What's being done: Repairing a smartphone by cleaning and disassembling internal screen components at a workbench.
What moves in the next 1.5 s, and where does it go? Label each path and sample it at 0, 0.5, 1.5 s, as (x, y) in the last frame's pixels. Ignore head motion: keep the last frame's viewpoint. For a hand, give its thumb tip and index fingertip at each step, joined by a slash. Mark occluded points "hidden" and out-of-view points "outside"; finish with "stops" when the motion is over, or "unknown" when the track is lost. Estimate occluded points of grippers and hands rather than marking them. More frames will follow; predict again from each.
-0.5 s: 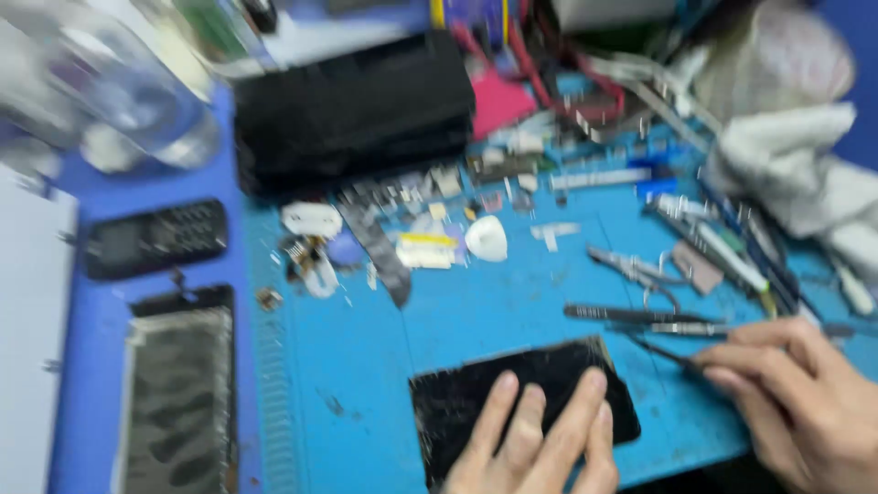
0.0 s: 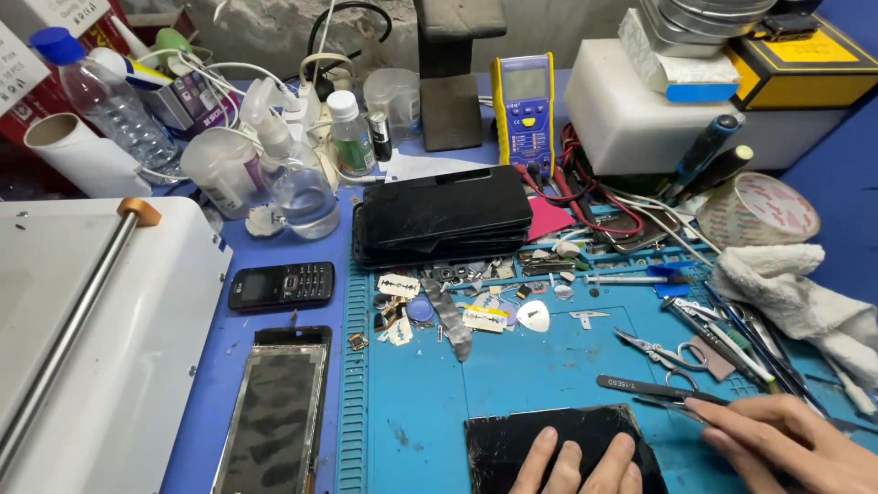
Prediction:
slim metal hand tool: (697, 419) (819, 356) (833, 337)
left hand: (625, 477)/(634, 461) (619, 485)/(636, 452) outside/(657, 468)
right hand: (714, 441)/(698, 403) (847, 384)/(839, 354) outside

